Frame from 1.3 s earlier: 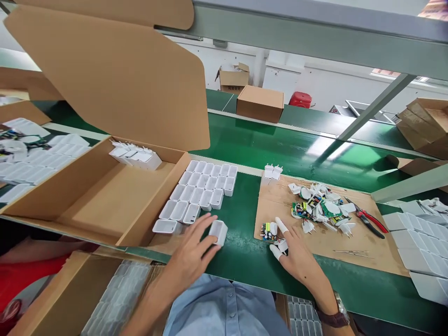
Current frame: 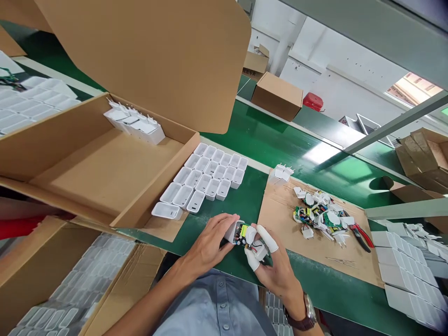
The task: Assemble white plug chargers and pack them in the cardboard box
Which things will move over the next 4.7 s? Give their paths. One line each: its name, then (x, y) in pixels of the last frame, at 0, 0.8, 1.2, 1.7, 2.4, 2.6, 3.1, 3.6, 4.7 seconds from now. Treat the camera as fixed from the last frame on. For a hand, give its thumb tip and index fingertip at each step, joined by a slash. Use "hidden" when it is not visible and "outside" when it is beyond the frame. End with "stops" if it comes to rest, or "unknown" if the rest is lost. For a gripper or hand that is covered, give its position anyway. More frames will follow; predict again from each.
white plastic charger shell: (232, 232) (231, 231) (230, 229) (230, 228) (238, 231) (238, 232) (239, 231) (238, 232) (240, 238)
circuit board with white plug cap: (246, 235) (244, 233) (242, 230) (240, 230) (224, 232) (224, 232) (224, 231) (223, 228) (246, 214)
left hand: (230, 237)/(238, 216) (229, 236)/(238, 217) (229, 236)/(236, 215) (231, 238)/(235, 214) (229, 232)/(227, 208) (230, 230)/(228, 210) (231, 230)/(227, 211) (229, 230)/(226, 212) (247, 254)/(239, 217)
right hand: (253, 249)/(257, 226) (251, 245)/(254, 221) (250, 245)/(251, 220) (246, 247)/(246, 219) (244, 245)/(235, 232) (245, 244)/(241, 228) (241, 244)/(235, 230) (242, 244)/(231, 231) (250, 237)/(246, 230)

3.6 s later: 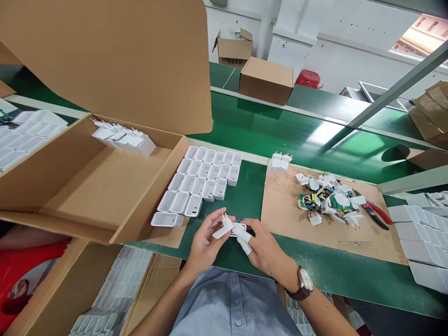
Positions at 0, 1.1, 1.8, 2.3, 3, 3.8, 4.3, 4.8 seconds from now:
white plastic charger shell: (238, 230) (241, 234) (242, 232) (241, 235) (247, 245) (247, 250) (243, 237) (250, 229)
circuit board with white plug cap: (224, 228) (244, 211) (236, 224) (253, 215) (247, 223) (246, 225) (255, 217) (252, 216)
left hand: (230, 229)/(226, 211) (250, 251)/(237, 215) (229, 234)/(236, 219) (248, 254)/(237, 220) (247, 247)/(252, 230) (247, 251)/(253, 235) (242, 249)/(239, 228) (234, 243)/(231, 222)
right hand: (247, 240)/(232, 229) (252, 233)/(248, 226) (250, 241)/(238, 233) (249, 238)/(248, 228) (255, 249)/(244, 235) (250, 253)/(243, 238) (250, 245)/(249, 230) (257, 243)/(248, 233)

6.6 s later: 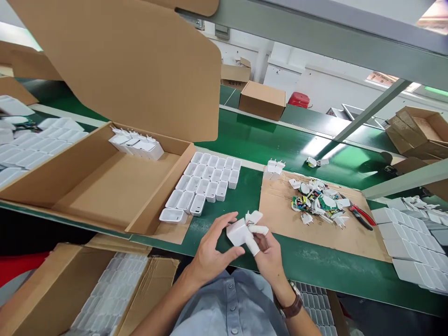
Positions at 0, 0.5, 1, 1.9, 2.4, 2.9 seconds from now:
white plastic charger shell: (237, 233) (244, 231) (244, 230) (243, 227) (241, 232) (238, 238)
circuit board with white plug cap: (253, 217) (240, 236) (245, 232) (243, 221) stops
left hand: (241, 245)/(236, 214) (246, 242)/(243, 232) (244, 236)/(247, 231) (253, 260)/(248, 228) unknown
right hand: (248, 238)/(246, 230) (250, 242)/(247, 229) (249, 241)/(249, 228) (238, 242)/(236, 224) unknown

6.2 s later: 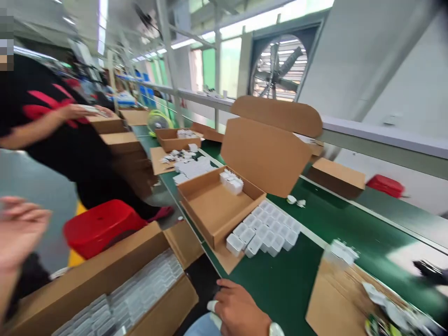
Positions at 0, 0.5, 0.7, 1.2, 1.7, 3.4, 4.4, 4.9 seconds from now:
white plastic charger shell: (234, 245) (234, 245) (234, 245) (234, 244) (246, 276) (267, 280) stops
circuit board with white plug cap: hidden hidden hidden hidden hidden outside outside (312, 308)
right hand: (213, 324)/(213, 319) (217, 325)/(217, 317) (218, 324)/(217, 317) (220, 322)/(217, 316) (216, 320)/(217, 319) outside outside/(379, 328) outside/(327, 302)

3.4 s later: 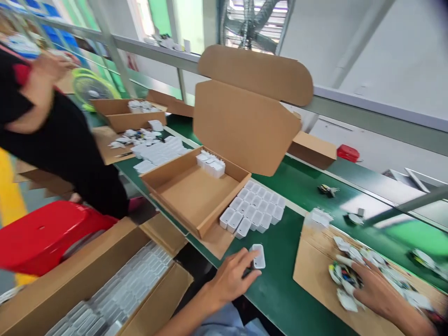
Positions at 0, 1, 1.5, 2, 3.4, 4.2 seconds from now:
white plastic charger shell: (258, 257) (258, 257) (258, 257) (258, 257) (270, 270) (269, 269)
circuit board with white plug cap: (348, 276) (354, 297) (302, 278) (294, 280) (283, 272) (281, 271)
left hand: (257, 271)/(260, 256) (356, 314)/(342, 279) (302, 292)/(299, 268) (254, 286)/(251, 244) (263, 278)/(274, 245) (265, 277)/(273, 244)
right hand: (358, 288)/(345, 275) (344, 306)/(353, 279) (312, 298)/(316, 272) (306, 296)/(299, 272) (293, 289)/(287, 255) (301, 297)/(283, 255)

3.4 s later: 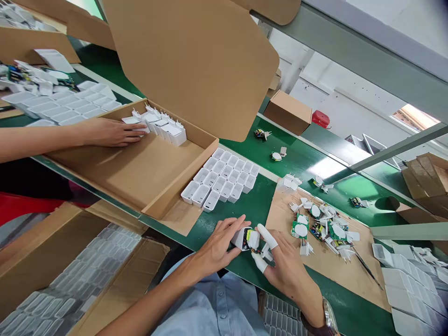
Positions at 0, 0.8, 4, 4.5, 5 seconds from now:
circuit board with white plug cap: (253, 240) (251, 239) hidden hidden (243, 240)
circuit board with white plug cap: (358, 203) (358, 203) (322, 181) (310, 172) (323, 181)
right hand: (262, 251)/(258, 225) (269, 256)/(253, 225) (320, 194)/(322, 193) (305, 181)/(306, 175) (321, 187)/(317, 177)

